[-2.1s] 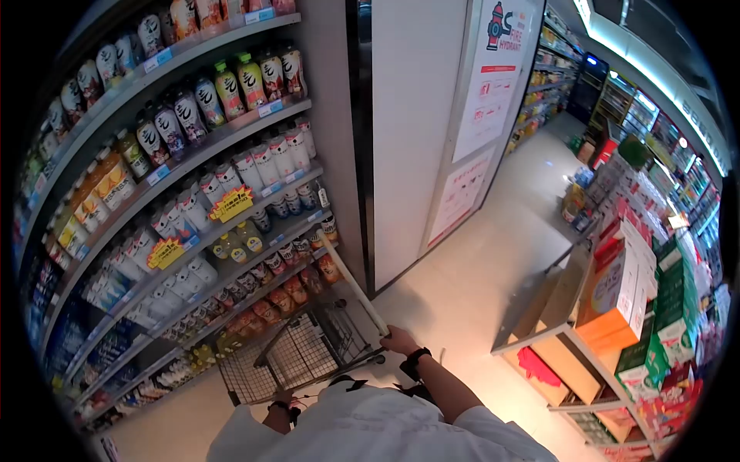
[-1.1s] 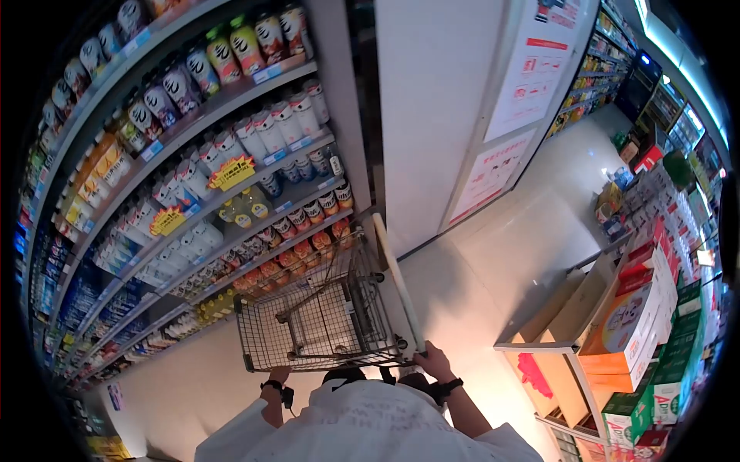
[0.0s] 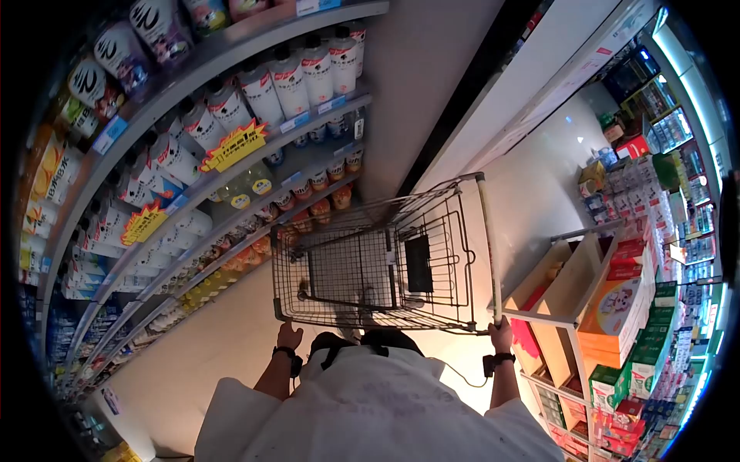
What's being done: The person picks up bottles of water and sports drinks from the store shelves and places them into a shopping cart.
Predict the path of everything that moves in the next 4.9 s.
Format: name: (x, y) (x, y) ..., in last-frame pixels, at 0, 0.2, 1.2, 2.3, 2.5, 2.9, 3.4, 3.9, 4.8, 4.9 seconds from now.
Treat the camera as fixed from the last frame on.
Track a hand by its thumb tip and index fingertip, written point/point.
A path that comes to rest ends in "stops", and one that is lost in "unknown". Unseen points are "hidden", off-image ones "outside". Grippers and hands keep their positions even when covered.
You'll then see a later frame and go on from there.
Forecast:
metal wire shopping cart: (372, 263) (372, 259) (388, 262) stops
small clear water bottle with blue cap: (358, 126) (358, 126) (352, 124) (391, 278) (391, 285) (401, 295) (398, 294) hidden hidden hidden
white and blue sports drink bottle: hidden hidden hidden hidden hidden hidden hidden hidden (351, 144) (356, 163)
left hand: (301, 327)/(291, 315) (302, 312)/(294, 303) (233, 293)/(236, 289) (388, 261)/(390, 268) (390, 274)/(393, 280) (396, 286)/(400, 293) (343, 261)/(349, 267) (285, 221)/(292, 224) (321, 210)/(329, 211) (324, 204)/(334, 204)
right hand: (490, 323)/(496, 318) (493, 319)/(499, 315) (344, 118)/(361, 103) (403, 295)/(415, 269) (399, 294)/(410, 278) (404, 294)/(412, 289) (398, 292)/(405, 295) (330, 116)/(346, 105) (361, 161)/(366, 151) (371, 187)/(375, 176)

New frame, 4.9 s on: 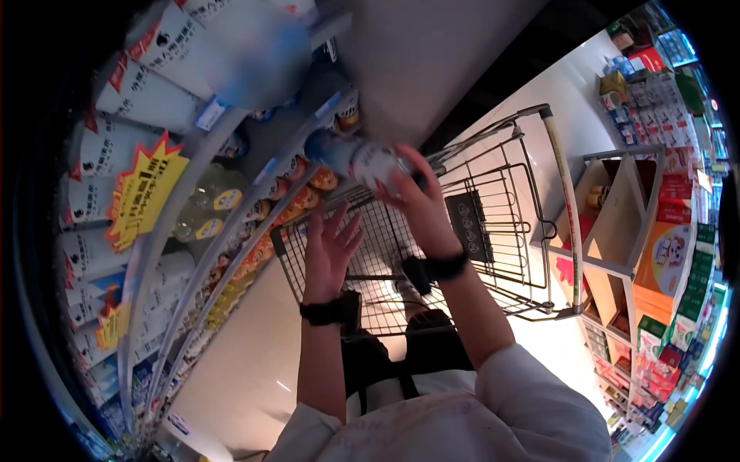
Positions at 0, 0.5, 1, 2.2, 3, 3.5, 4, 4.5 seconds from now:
white and blue sports drink bottle: (358, 161) (426, 273) (440, 266) (442, 255) stops
white and blue sports drink bottle: hidden hidden hidden (288, 102) (447, 260) (438, 239) (430, 234) (438, 236)
left hand: (321, 215)/(336, 205) (408, 260)/(410, 258) (427, 256)/(429, 260) (279, 112)/(268, 99) (426, 267)/(420, 235) (438, 250)/(436, 239) (386, 252)/(392, 253) (268, 174)/(252, 151)
right hand: (392, 173)/(394, 149) (433, 291)/(426, 270) (441, 260)/(436, 258) (268, 97)/(273, 67) (432, 266)/(428, 238) (434, 243)/(433, 227) (419, 243)/(418, 226) (244, 108)/(250, 89)

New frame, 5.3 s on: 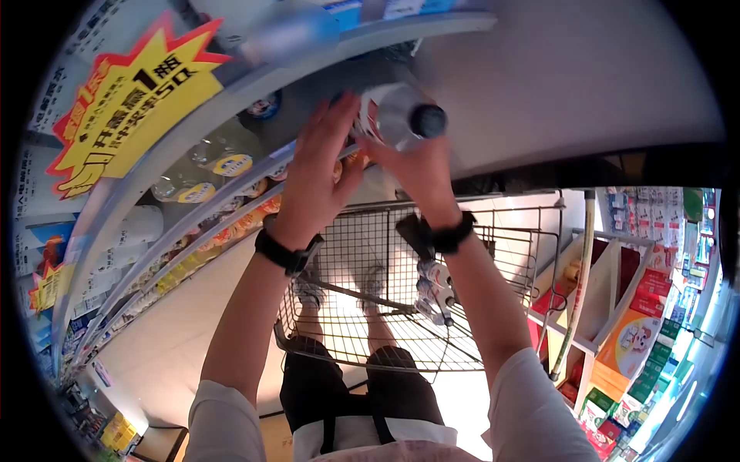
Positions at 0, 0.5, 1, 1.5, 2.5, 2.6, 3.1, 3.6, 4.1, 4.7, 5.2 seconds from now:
white and blue sports drink bottle: (391, 117) (436, 307) (428, 254) (425, 251) (437, 252) stops
white and blue sports drink bottle: hidden hidden hidden hidden (299, 111) (325, 147) (422, 286) (440, 232) stops
pale yellow drink bottle with yellow cap: (224, 150) (224, 150) (224, 150) (224, 150) (224, 150) (224, 150) (224, 150) (224, 150) (224, 150) (224, 150) (214, 167)
left hand: (354, 154)/(352, 98) (436, 314)/(446, 285) (438, 262)/(436, 249) (372, 246)/(374, 237) (305, 158)/(283, 112) (326, 173)/(306, 128) (408, 296)/(417, 265) (445, 244)/(446, 239) (371, 251)/(379, 246) (211, 213)/(196, 175) (215, 223)/(205, 180)
right hand: (363, 141)/(392, 99) (451, 312)/(453, 283) (435, 258)/(439, 241) (424, 249)/(427, 232) (282, 133)/(330, 91) (302, 167)/(354, 129) (426, 281)/(425, 263) (440, 235)/(447, 220) (440, 233)/(445, 221) (245, 183)/(251, 146) (202, 183)/(213, 132)

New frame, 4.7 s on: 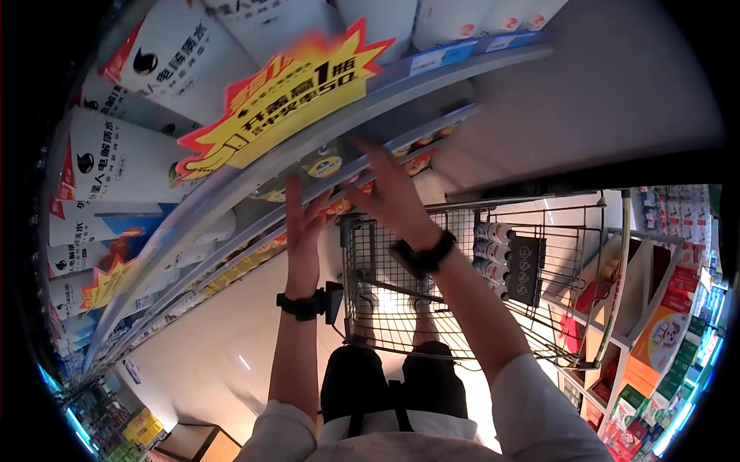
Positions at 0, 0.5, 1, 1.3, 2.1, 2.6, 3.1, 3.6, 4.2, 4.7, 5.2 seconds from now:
pale yellow drink bottle with yellow cap: (318, 159) (316, 167) (392, 278) (446, 315) (465, 302) (462, 302) (467, 302) stops
pale yellow drink bottle with yellow cap: (277, 188) (277, 188) (277, 188) (277, 188) (277, 188) (277, 188) (277, 188) (258, 178) (310, 271) (446, 320) (474, 282)
left hand: (317, 210)/(293, 174) (319, 219)/(298, 180) (349, 282)/(357, 261) (414, 299)/(421, 305) (471, 297)/(463, 300) (462, 319)/(462, 313) (378, 272)/(378, 269) (272, 200)/(263, 182) (281, 283)/(263, 248) (422, 284)/(422, 285) (470, 273)/(462, 276)
right hand: (351, 183)/(356, 149) (301, 181)/(312, 134) (401, 302)/(433, 259) (464, 333)/(473, 294) (461, 315)/(467, 288) (470, 309)/(471, 290) (450, 290)/(455, 283) (255, 201)/(271, 143) (317, 314)/(330, 252) (464, 348)/(473, 296) (472, 293)/(483, 267)

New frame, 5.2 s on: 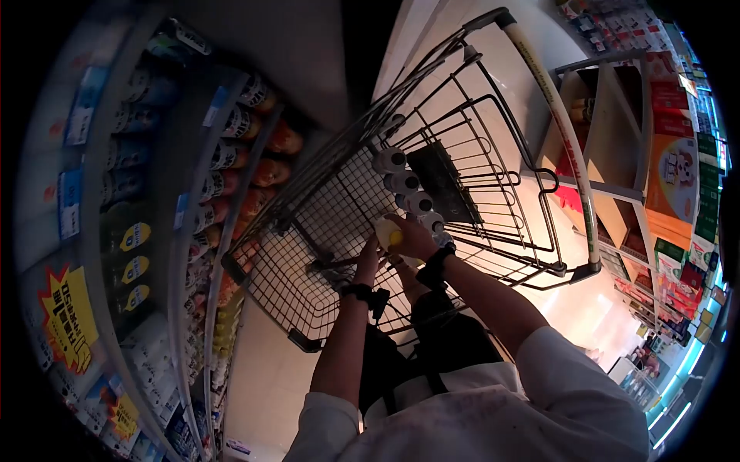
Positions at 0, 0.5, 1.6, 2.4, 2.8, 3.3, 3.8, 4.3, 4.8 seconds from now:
large white electrolyte water bottle: hidden hidden (153, 336) (157, 356) (213, 363) (376, 221) (386, 200) (386, 195) (335, 230)
left hand: (375, 229)/(378, 230) (386, 228)/(391, 230) (162, 361)/(159, 348) (164, 372)/(164, 355) (191, 354)/(200, 338) (345, 221)/(353, 218) (377, 212)/(375, 210) (293, 278)/(282, 271) (298, 321)/(292, 319)
right hand: (388, 249)/(386, 214) (402, 233)/(397, 219) (194, 343)/(183, 326) (166, 380)/(146, 374) (227, 405)/(197, 400) (361, 245)/(358, 209) (378, 216)/(371, 188) (384, 211)/(375, 184) (418, 280)/(418, 261)

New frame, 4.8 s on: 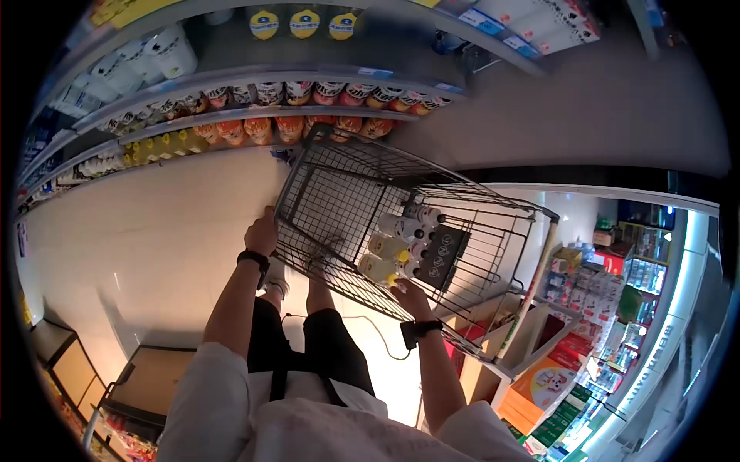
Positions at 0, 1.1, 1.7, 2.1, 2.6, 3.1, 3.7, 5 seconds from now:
metal wire shopping cart: (399, 237) (345, 234) (336, 213) (327, 214) stops
large white electrolyte water bottle: (171, 52) (171, 52) (171, 52) (177, 44) (215, 35) (223, 66) (286, 217) (261, 151)
left hand: (275, 217)/(270, 210) (188, 276)/(185, 271) (183, 263)/(178, 258) (178, 261)/(176, 255) (184, 258)/(180, 251) (158, 198)/(158, 176) (264, 195)/(265, 196) (175, 185)/(171, 191)
right hand: (392, 285)/(398, 276) (352, 347)/(357, 334) (268, 246)/(271, 228) (143, 33)/(176, 4) (210, 2)/outside (243, 47)/(263, 42) (275, 229)/(288, 190) (259, 113)/(272, 108)

